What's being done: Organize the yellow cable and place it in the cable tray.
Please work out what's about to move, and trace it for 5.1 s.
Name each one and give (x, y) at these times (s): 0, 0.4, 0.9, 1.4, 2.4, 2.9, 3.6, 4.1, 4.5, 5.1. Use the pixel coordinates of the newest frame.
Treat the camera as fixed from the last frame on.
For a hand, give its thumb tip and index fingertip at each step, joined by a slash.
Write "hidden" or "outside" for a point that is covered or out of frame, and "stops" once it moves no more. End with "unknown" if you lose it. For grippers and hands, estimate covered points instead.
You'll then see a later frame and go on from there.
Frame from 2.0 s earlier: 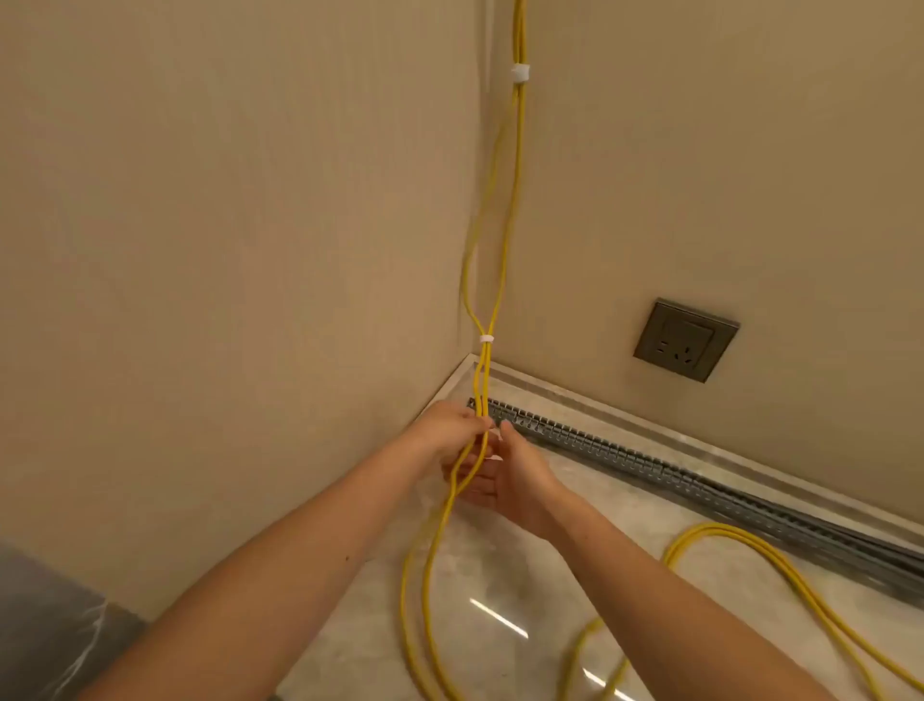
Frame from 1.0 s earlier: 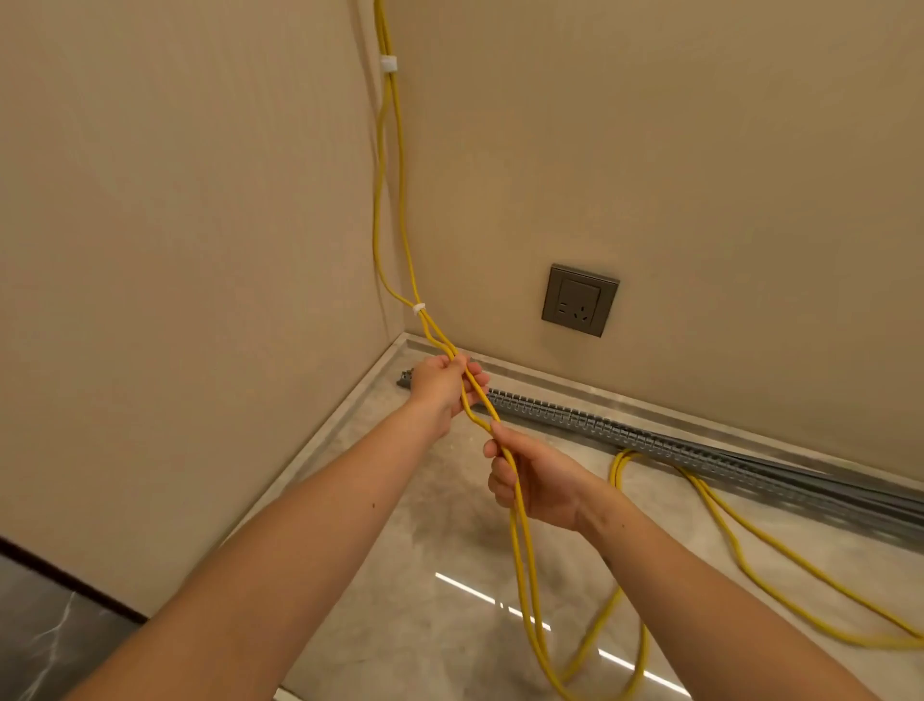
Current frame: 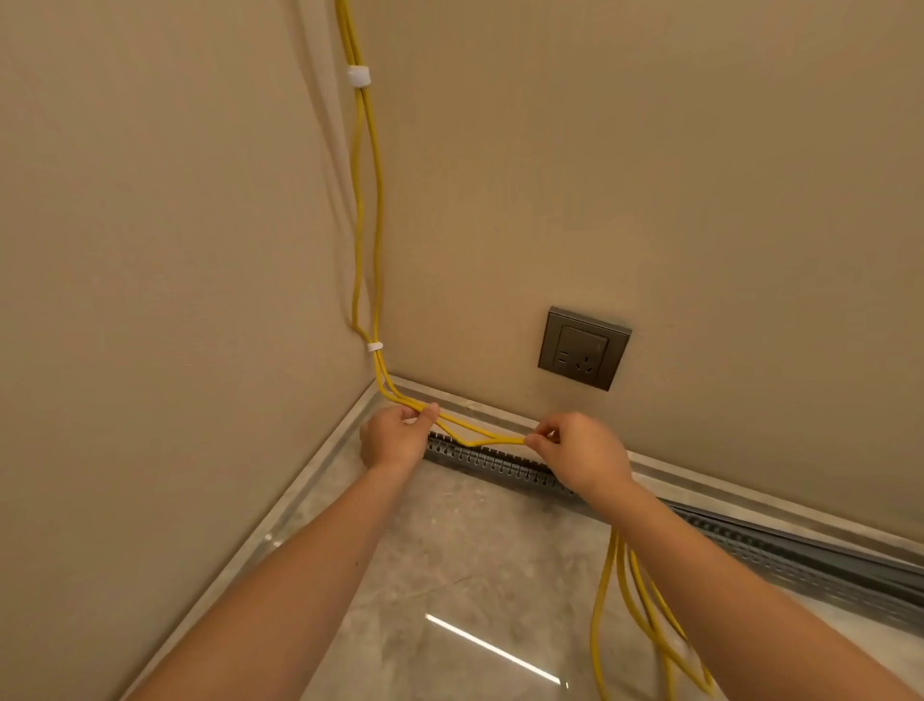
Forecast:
yellow cable: (484, 437) (485, 451) (470, 475) (471, 476) (470, 469) (463, 465) (459, 464) (462, 465) (459, 466) (425, 450)
left hand: (433, 402)/(424, 424) (427, 411)/(414, 430) (431, 421)/(419, 441) (443, 459)/(451, 442) (430, 448)/(434, 440) (408, 457)/(422, 439) (420, 469)/(429, 431) (405, 461)/(429, 435) (407, 488)/(428, 445) (404, 470)/(418, 445)
right hand: (529, 430)/(532, 438) (518, 454)/(521, 457) (512, 479)/(513, 486) (505, 477)/(498, 480) (509, 466)/(497, 472) (512, 464)/(496, 467) (514, 471)/(496, 471) (511, 470)/(497, 472) (512, 473)/(498, 470) (440, 446)/(431, 444)

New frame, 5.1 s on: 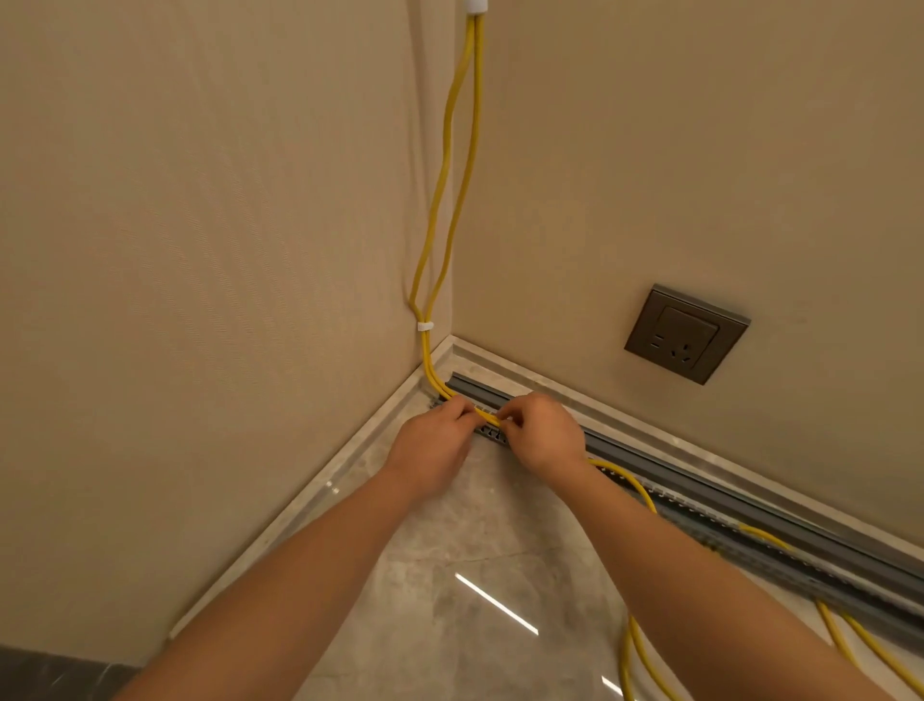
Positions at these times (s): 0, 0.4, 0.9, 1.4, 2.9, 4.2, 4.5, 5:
yellow cable: (491, 419) (493, 419) (494, 424) (484, 420) (471, 412) (543, 444) (574, 460) (585, 465)
left hand: (468, 435)/(483, 413) (474, 429)/(481, 412) (478, 439)/(484, 419) (471, 424)/(476, 402) (456, 408)/(460, 406) (517, 448)/(526, 423) (533, 441)/(537, 434) (529, 447)/(537, 452)
right hand: (506, 417)/(496, 413) (505, 415)/(500, 418) (509, 420)/(497, 424) (501, 422)/(501, 426) (479, 426)/(474, 426) (563, 466)/(551, 426) (602, 487)/(606, 469) (608, 471)/(614, 467)

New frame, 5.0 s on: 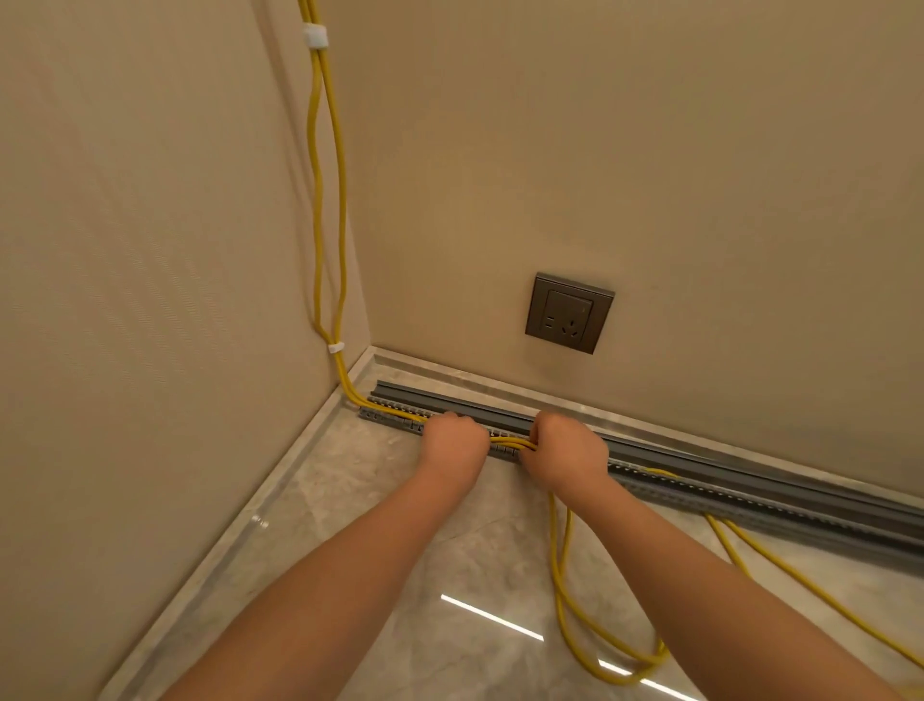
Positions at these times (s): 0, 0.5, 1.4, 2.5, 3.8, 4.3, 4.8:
yellow cable: (508, 442) (513, 445) (513, 442) (567, 461) (564, 453) (602, 468) (613, 456)
left hand: (456, 436)/(465, 440) (462, 447)/(472, 437) (465, 442)/(473, 433) (502, 444)/(511, 444) (551, 459)/(547, 454) (542, 465)/(551, 450) (552, 448)/(555, 441)
right hand: (528, 444)/(533, 439) (532, 459)/(528, 440) (537, 431)/(530, 438) (582, 464)/(564, 474) (584, 455)/(577, 441) (621, 494)/(624, 498) (640, 478)/(634, 481)

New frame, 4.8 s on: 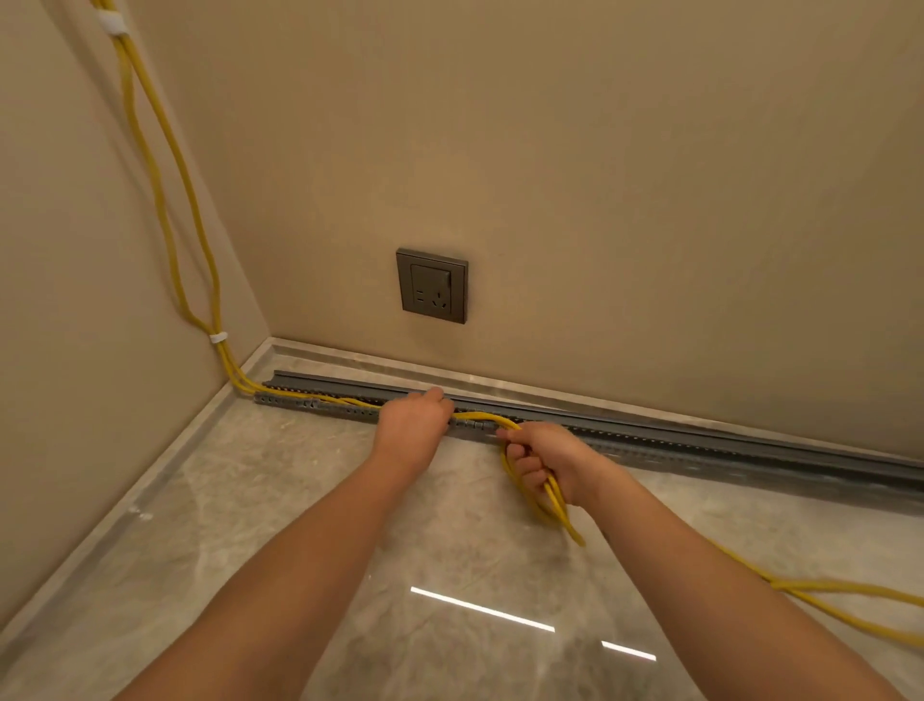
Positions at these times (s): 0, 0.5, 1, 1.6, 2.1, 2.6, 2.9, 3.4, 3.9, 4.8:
yellow cable: (488, 418) (490, 398) (478, 423) (504, 423) (550, 425) (553, 444) (564, 446) (551, 434) (562, 387) (545, 424)
left hand: (435, 417)/(441, 410) (441, 397)/(449, 393) (436, 415)/(438, 412) (494, 428)/(494, 419) (494, 415)/(504, 409) (496, 420)/(501, 413) (494, 420)/(500, 414) (494, 425)/(499, 417) (491, 426)/(496, 419) (481, 424)/(493, 419)
right hand: (508, 435)/(500, 437) (523, 382)/(521, 392) (522, 411)/(516, 415) (515, 412)/(516, 413) (649, 416)/(638, 422) (613, 486)/(611, 468) (620, 496)/(611, 497) (556, 424)/(540, 478) (571, 382)/(539, 402) (556, 428)/(594, 441)

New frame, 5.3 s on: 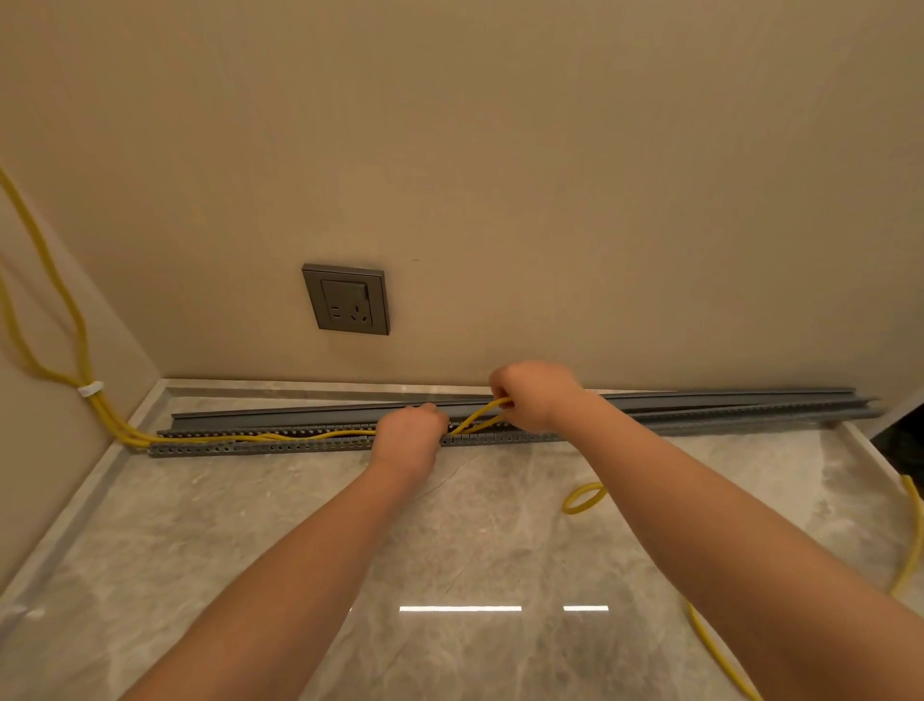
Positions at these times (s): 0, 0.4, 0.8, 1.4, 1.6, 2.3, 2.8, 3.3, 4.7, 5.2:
yellow cable: (479, 416) (489, 431) (509, 425) (531, 421) (532, 420) (552, 426) (576, 423) (584, 424) (601, 423) (621, 418)
left hand: (423, 432)/(433, 426) (443, 432)/(437, 428) (486, 426)/(493, 420) (476, 434)/(487, 423) (481, 432)/(487, 424) (541, 428)/(543, 413) (530, 424)/(535, 415) (535, 424)/(539, 416) (589, 420)/(589, 409) (584, 428)/(583, 419)
right hand: (510, 406)/(507, 403) (528, 416)/(515, 415) (528, 418)/(514, 416) (560, 414)/(563, 434) (554, 407)/(555, 415) (555, 419)/(554, 419) (611, 447)/(617, 460) (595, 445)/(597, 442) (615, 416)/(594, 416) (633, 405)/(638, 429)

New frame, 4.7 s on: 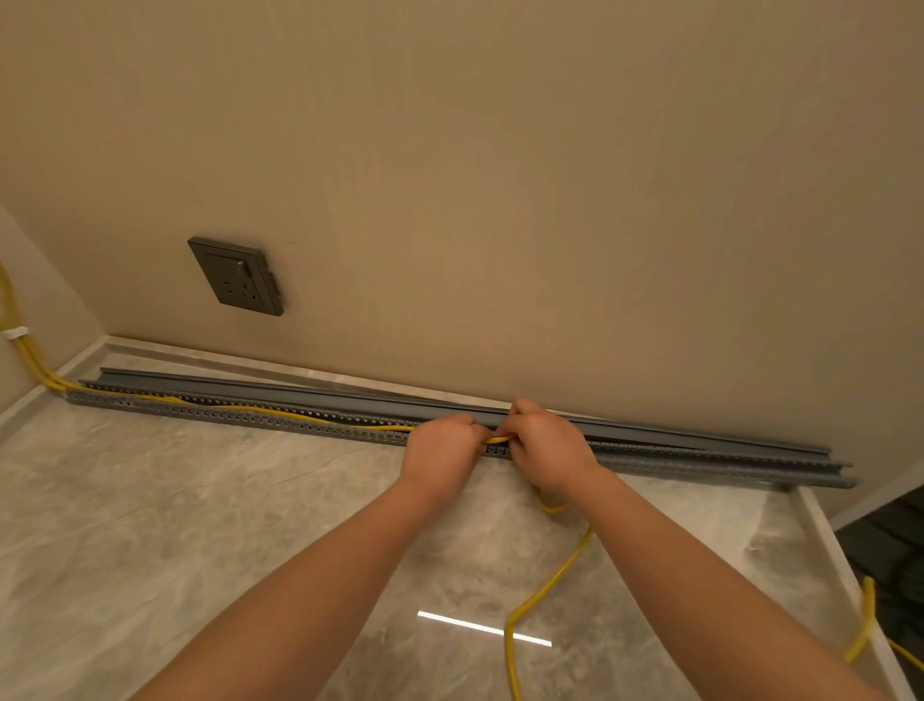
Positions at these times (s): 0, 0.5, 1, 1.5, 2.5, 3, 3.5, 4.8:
yellow cable: (497, 439) (516, 438) (516, 433) (516, 446) (570, 447) (581, 448) (589, 465) (665, 479)
left hand: (478, 434)/(489, 422) (474, 441)/(481, 432) (478, 433)/(480, 433) (477, 443)/(491, 431) (507, 459)/(527, 436) (512, 456)/(526, 441) (549, 468)/(559, 451) (588, 467)/(592, 464)
right hand: (512, 434)/(494, 430) (527, 424)/(530, 451) (545, 431)/(545, 437) (553, 434)/(549, 440) (606, 461)/(586, 468) (621, 444)/(617, 460) (628, 460)/(611, 465) (724, 537)/(709, 526)

